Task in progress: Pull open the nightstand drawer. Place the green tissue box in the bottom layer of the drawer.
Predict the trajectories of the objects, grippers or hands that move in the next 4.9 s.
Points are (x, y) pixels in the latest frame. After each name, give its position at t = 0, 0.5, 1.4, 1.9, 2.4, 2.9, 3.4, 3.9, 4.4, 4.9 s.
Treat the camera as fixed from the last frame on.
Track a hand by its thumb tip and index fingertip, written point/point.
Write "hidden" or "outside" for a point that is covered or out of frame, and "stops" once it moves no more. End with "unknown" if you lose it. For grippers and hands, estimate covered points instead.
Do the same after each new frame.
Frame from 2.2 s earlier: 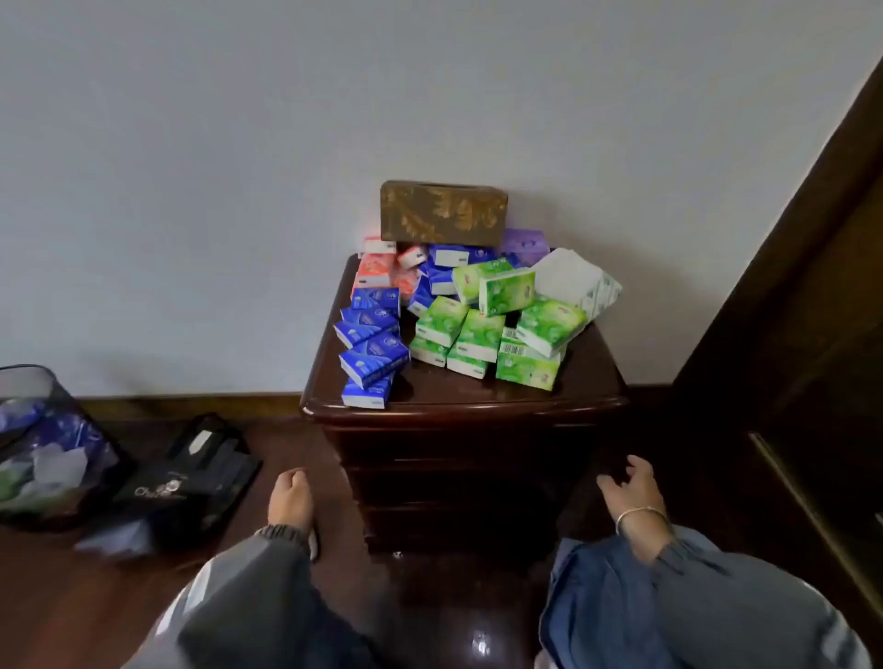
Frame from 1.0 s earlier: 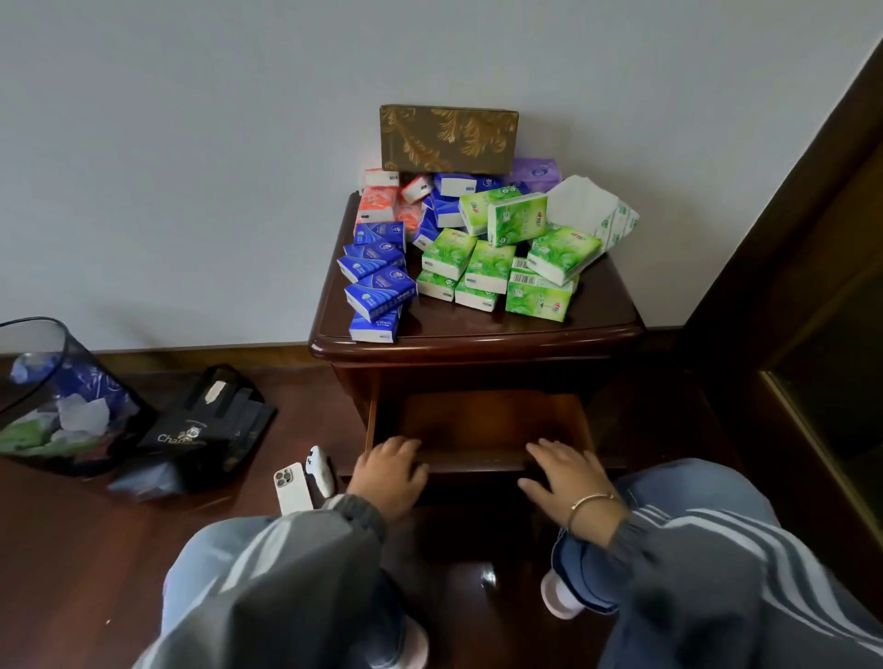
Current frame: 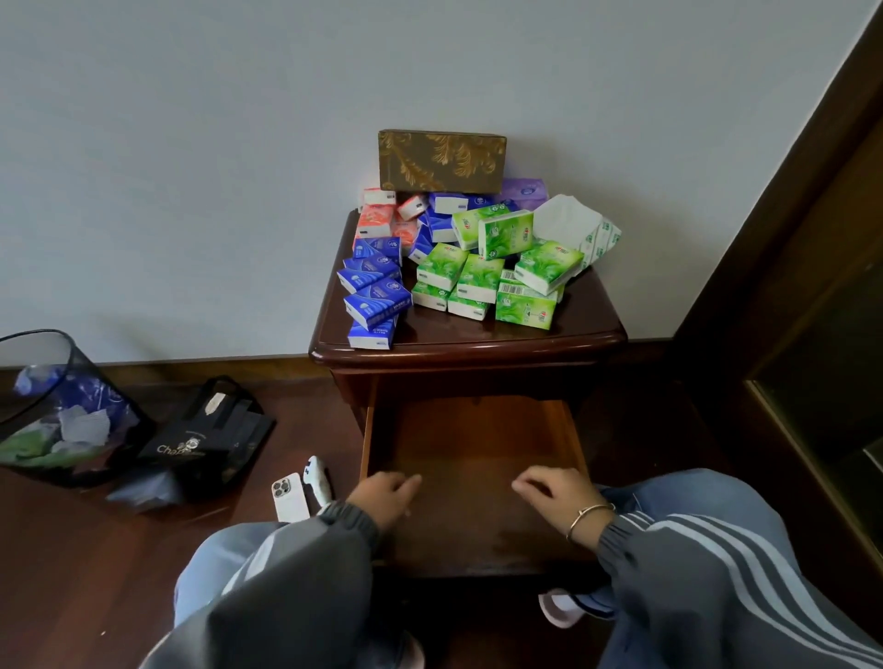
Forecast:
pair of green tissue packs: (527, 305) (527, 305) (544, 320) (505, 303) (486, 311) (475, 313) (464, 310) (363, 451) (297, 445) (307, 439)
pair of green tissue packs: (548, 265) (548, 265) (558, 272) (557, 247) (552, 251) (562, 249) (603, 259) (499, 473) (418, 521) (399, 528)
left hand: (420, 476)/(415, 504) (413, 290)/(405, 270) (537, 327)/(527, 285) (510, 324)/(482, 285) (493, 331)/(466, 303) (483, 325)/(457, 307) (472, 315)/(451, 314) (364, 452)/(378, 451) (303, 441)/(312, 447) (314, 437)/(326, 440)
right hand: (513, 482)/(515, 494) (536, 290)/(563, 251) (555, 301)/(558, 270) (575, 255)/(568, 239) (550, 251)/(575, 240) (562, 252)/(570, 246) (612, 259)/(608, 259) (502, 476)/(501, 465) (423, 519)/(433, 515) (402, 523)/(408, 520)

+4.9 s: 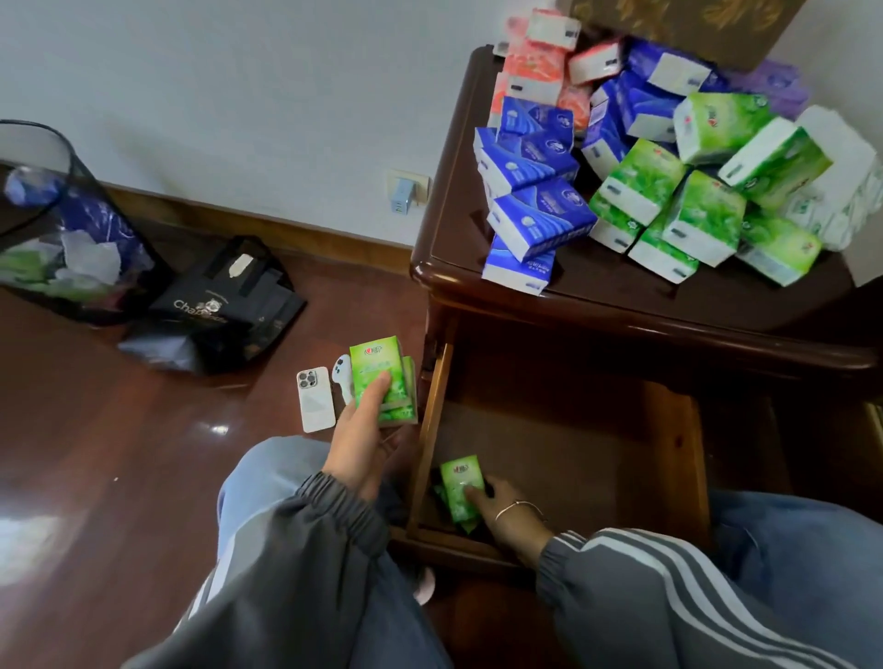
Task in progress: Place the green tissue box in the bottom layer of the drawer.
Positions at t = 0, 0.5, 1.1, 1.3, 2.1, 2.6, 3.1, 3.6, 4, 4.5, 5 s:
pair of green tissue packs: (382, 378) (384, 380) (388, 380) (387, 380) (392, 380) (478, 439) (492, 505) (484, 504) stops
pair of green tissue packs: (461, 491) (464, 494) (470, 499) (458, 495) (444, 498) stops
left hand: (388, 374)/(399, 378) (391, 375)/(399, 382) (395, 376)/(402, 382) (397, 376)/(404, 384) (401, 377)/(408, 384) (485, 451)/(468, 438) (437, 444)/(414, 433) (437, 446)/(423, 441) (403, 403)/(406, 386) (730, 254)/(714, 208) (730, 235)/(646, 163)
right hand: (464, 485)/(466, 478) (476, 500)/(476, 480) (495, 506)/(490, 490) (472, 497)/(468, 480) (454, 489)/(452, 492) (483, 422)/(489, 416) (490, 496)/(503, 477) (488, 497)/(490, 474) (646, 429)/(636, 406) (798, 314)/(823, 281) (793, 315)/(825, 278)

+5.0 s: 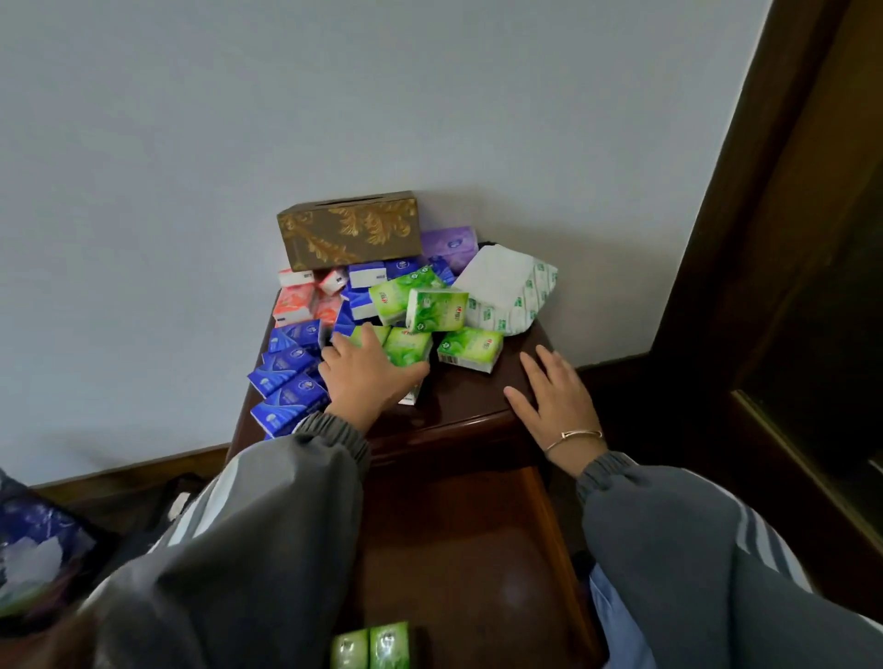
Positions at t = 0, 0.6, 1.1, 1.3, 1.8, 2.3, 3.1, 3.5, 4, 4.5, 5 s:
pair of green tissue packs: (392, 345) (379, 341) (332, 340) (318, 345) (305, 355) (283, 356) (270, 370) (263, 393) (309, 564) (291, 580) (287, 562)
green tissue pack: (437, 309) (437, 309) (437, 309) (437, 309) (422, 315) (368, 362) (384, 382) (382, 370) (452, 543) (429, 610) (456, 609)
green tissue pack: (410, 392) (410, 392) (410, 392) (410, 392) (410, 392) (410, 392) (399, 399) (393, 402) (454, 592) (436, 662) (445, 656)
left hand: (430, 358)/(367, 334) (419, 360)/(352, 320) (366, 370)/(301, 308) (351, 375)/(287, 313) (338, 381)/(275, 320) (319, 380)/(246, 321) (311, 394)/(234, 333) (305, 419)/(228, 353) (343, 590)/(272, 520) (322, 591)/(259, 561) (313, 573)/(260, 548)
right hand: (510, 387)/(525, 351) (510, 386)/(524, 351) (472, 354)/(482, 333) (442, 272)/(444, 279) (405, 340)/(445, 292) (377, 388)/(369, 321) (365, 416)/(407, 352) (364, 405)/(397, 343) (435, 583)/(445, 526) (421, 650)/(430, 605) (446, 608)/(455, 598)

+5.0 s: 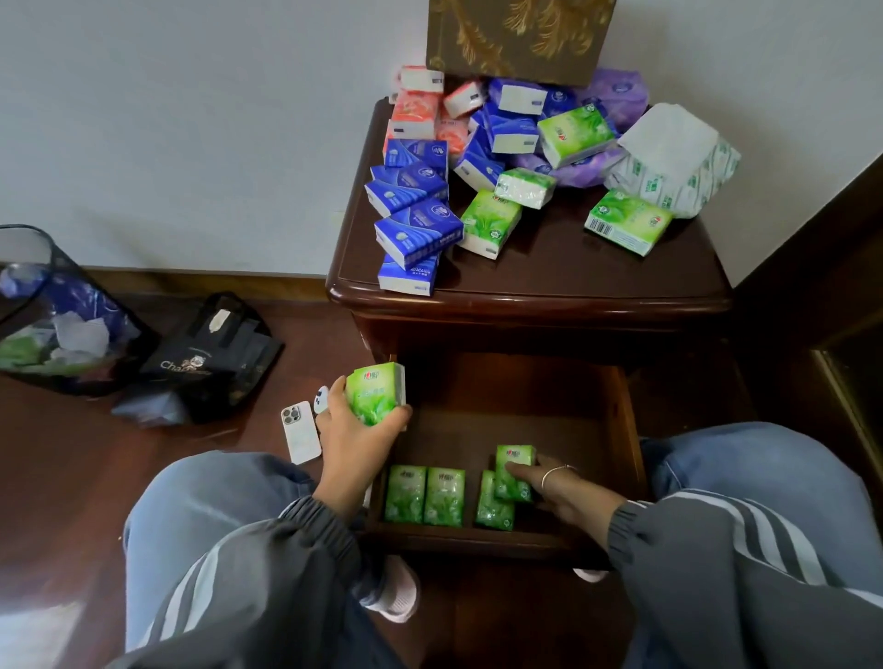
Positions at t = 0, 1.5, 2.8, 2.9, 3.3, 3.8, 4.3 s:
pair of green tissue packs: (375, 392) (489, 428) (527, 502) (529, 501) (519, 502) (518, 500) (519, 493)
green tissue pack: (515, 472) (483, 497) stops
left hand: (406, 407)/(345, 373) (502, 432)/(460, 388) (413, 459)/(377, 433) (413, 461)/(379, 434) (417, 459)/(381, 433) (410, 456)/(384, 434) (488, 327)/(501, 306)
right hand: (504, 468)/(509, 463) (496, 424)/(493, 397) (517, 490)/(526, 473) (520, 487)/(533, 463) (526, 505)/(526, 486) (522, 491)/(538, 461) (613, 291)/(617, 256)

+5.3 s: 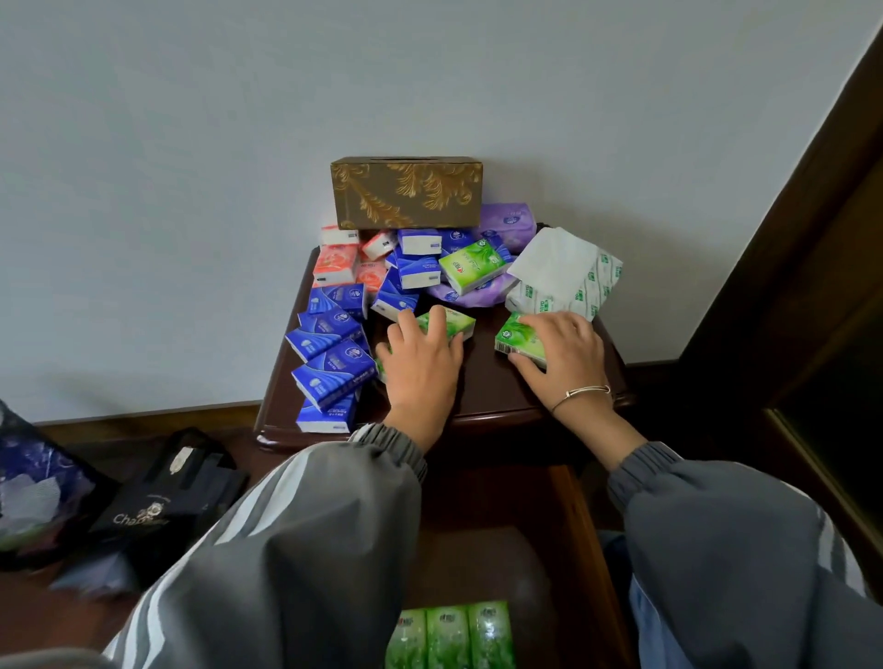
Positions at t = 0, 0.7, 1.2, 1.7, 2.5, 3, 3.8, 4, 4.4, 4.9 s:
green tissue pack: (521, 338) (497, 255) (478, 262) (477, 258) (580, 452) (532, 562) (539, 583) (549, 583) (543, 604) (524, 592)
green tissue pack: (473, 266) (473, 266) (456, 273) (456, 271) (541, 444) (514, 585) (534, 642) stops
green tissue pack: (448, 324) (438, 321) (439, 322) (441, 322) (447, 391) (379, 522) stops
green tissue pack: (385, 361) hidden hidden hidden (431, 433) (386, 562) (394, 555) stops
left hand: (454, 333)/(428, 316) (449, 354)/(414, 326) (446, 351)/(417, 323) (450, 355)/(419, 326) (461, 423)/(430, 377) (389, 541)/(367, 508) (388, 526)/(367, 502) stops
right hand: (512, 353)/(524, 320) (482, 278)/(499, 225) (483, 295)/(472, 240) (475, 290)/(473, 240) (532, 458)/(572, 428) (503, 566)/(555, 537) (503, 592)/(576, 556) (515, 558)/(582, 548) (513, 588)/(564, 558) (511, 583)/(545, 575)

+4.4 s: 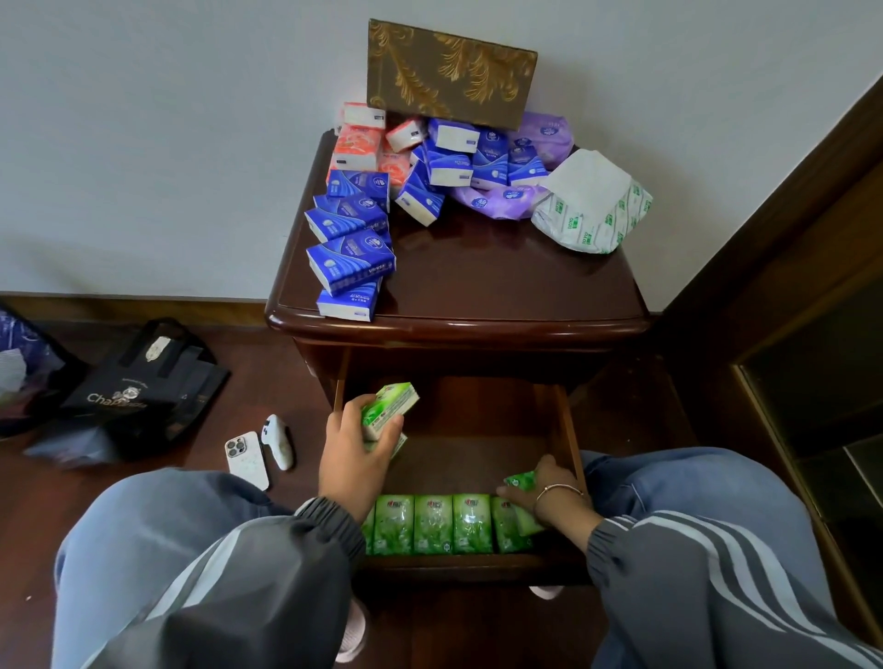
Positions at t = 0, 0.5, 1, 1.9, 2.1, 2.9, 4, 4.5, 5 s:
green tissue pack: (523, 498) (511, 485) (532, 477) (541, 533) (548, 527) (548, 527) (548, 527) hidden hidden
green tissue pack: (389, 408) (390, 409) (392, 410) (396, 412) (418, 417) (512, 521) stops
green tissue pack: (397, 443) (399, 443) (401, 444) (405, 447) (419, 456) (404, 468) (482, 466) (542, 509) (537, 517)
left hand: (396, 414)/(375, 393) (397, 414)/(377, 394) (400, 415)/(380, 395) (404, 418)/(385, 396) (426, 427)/(408, 399) (405, 419)/(401, 431) (444, 462)/(434, 428) (360, 478)/(325, 457) (364, 479)/(326, 457)
right hand: (497, 484)/(543, 466) (496, 479)/(528, 475) (545, 465)/(552, 455) (519, 519)/(503, 498) (477, 438)/(476, 451) (510, 501)/(509, 490) (493, 468)/(488, 441) (573, 489)/(555, 463) (557, 504)/(537, 486)

